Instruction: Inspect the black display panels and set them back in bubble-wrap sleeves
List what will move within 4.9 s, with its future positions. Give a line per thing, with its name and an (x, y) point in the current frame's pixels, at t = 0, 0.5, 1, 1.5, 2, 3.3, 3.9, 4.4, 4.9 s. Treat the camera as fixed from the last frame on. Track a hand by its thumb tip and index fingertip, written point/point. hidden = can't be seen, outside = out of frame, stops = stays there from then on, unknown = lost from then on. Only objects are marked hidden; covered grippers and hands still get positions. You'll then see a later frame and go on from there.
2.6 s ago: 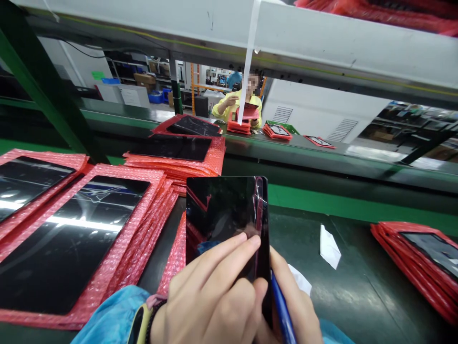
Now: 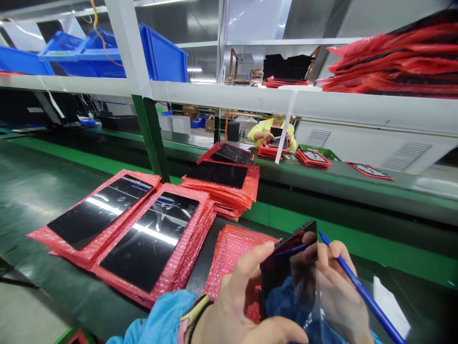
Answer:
black display panel: (292, 301) (281, 298) (275, 303) (275, 306) (272, 308) (250, 318) (244, 322) (199, 297) (173, 265)
red bubble-wrap sleeve: (236, 268) (236, 268) (236, 268) (236, 268) (236, 268) (236, 268) outside (196, 306) (168, 268)
blue pen: (361, 290) (358, 279) (358, 286) (357, 281) (354, 281) (326, 305) outside (308, 340) outside
left hand: outside/(276, 247) (239, 223)/(257, 204) (241, 215)/(252, 199) (243, 216)/(255, 199) (243, 216)/(256, 202) (222, 253)/(216, 236) (233, 269)/(225, 263) (194, 240)/(193, 237) unknown
right hand: (320, 260)/(331, 257) (319, 262)/(333, 256) (318, 257)/(331, 251) (320, 257)/(328, 249) (310, 254)/(321, 245) (302, 278)/(304, 263) (276, 329)/(271, 309) (287, 331)/(281, 311) (307, 328)/(283, 298)

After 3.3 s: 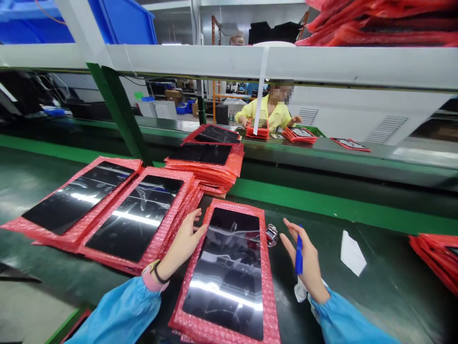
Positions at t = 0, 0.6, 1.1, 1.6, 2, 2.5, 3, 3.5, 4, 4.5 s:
black display panel: (229, 268) (222, 268) (179, 249) (152, 228) (133, 213) stops
black display panel: hidden hidden (225, 269) (225, 269) (225, 269) (225, 269) (229, 262) (245, 260) (290, 229) (288, 213)
red bubble-wrap sleeve: (228, 275) (222, 273) (179, 254) (152, 233) (132, 218) stops
blue pen: (299, 254) (276, 290) (283, 281) (287, 286) (278, 279) (272, 281) (281, 267) (350, 280) (394, 290) (382, 277)
left hand: (208, 223)/(203, 210) (214, 232)/(209, 229) (177, 211)/(177, 210) unknown
right hand: (281, 236)/(284, 224) (257, 277)/(253, 263) (266, 277)/(261, 263) (280, 271)/(263, 253) (242, 265)/(257, 281) (244, 270)/(258, 285) (253, 251)/(257, 270) (315, 243)/(304, 236) (326, 249)/(313, 221) (314, 231)/(301, 220)

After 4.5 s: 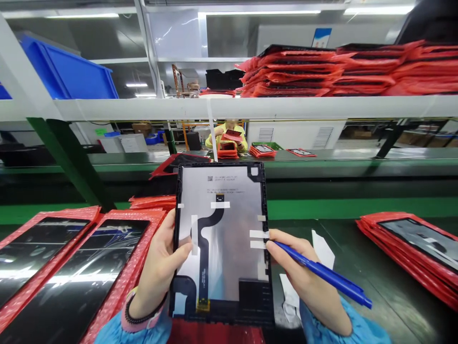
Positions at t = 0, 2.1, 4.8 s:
black display panel: (221, 241) (240, 230) (196, 251)
blue pen: (319, 270) (317, 264) (287, 293)
left hand: (200, 243)/(191, 208) (196, 220)/(195, 228) (155, 221)/(162, 229)
right hand: (268, 243)/(260, 235) (309, 254)/(275, 239) (242, 271)/(230, 267)

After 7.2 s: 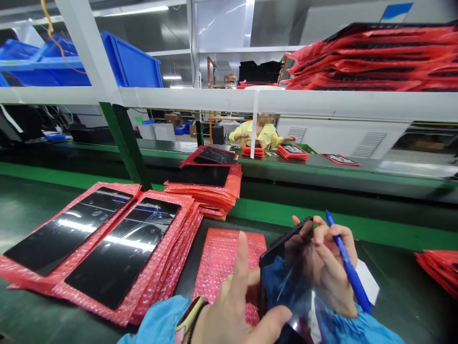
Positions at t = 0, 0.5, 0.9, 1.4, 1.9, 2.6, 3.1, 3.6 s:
black display panel: (293, 291) (289, 291) (283, 290) (281, 294) (281, 295) (274, 297) (228, 297) (232, 293)
blue pen: (348, 262) (350, 258) (361, 260) (352, 255) (344, 251) (396, 303) (393, 330) outside
left hand: (271, 326)/(229, 240) (268, 300)/(262, 231) (237, 227)/(246, 206) (236, 220)/(244, 203) (237, 218)/(245, 201) (252, 245)/(234, 207) (221, 239)/(215, 226) (221, 252)/(213, 232)
right hand: (313, 237)/(331, 234) (313, 234)/(326, 229) (330, 238)/(342, 236) (325, 240)/(338, 237) (308, 233)/(317, 225) (351, 244)/(335, 224) unknown

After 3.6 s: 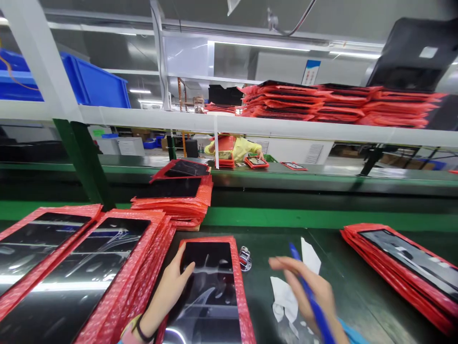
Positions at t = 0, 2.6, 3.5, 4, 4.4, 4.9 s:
black display panel: (205, 296) (96, 259) (100, 259) stops
black display panel: hidden (206, 303) (206, 303) (210, 298) (214, 272) (217, 241)
red bubble-wrap sleeve: (209, 299) (96, 268) stops
blue pen: (311, 296) (249, 300) (249, 309) (255, 294) (285, 279) (302, 258)
left hand: (193, 259)/(185, 242) (91, 227)/(95, 221) (179, 292)/(180, 276) (198, 285)/(198, 268) (200, 266)/(200, 241) (198, 235)/(195, 207)
right hand: (283, 270)/(280, 255) (248, 294)/(235, 277) (220, 306)/(234, 320) (223, 291)/(233, 304) (257, 259)/(254, 255) (261, 240)/(249, 225)

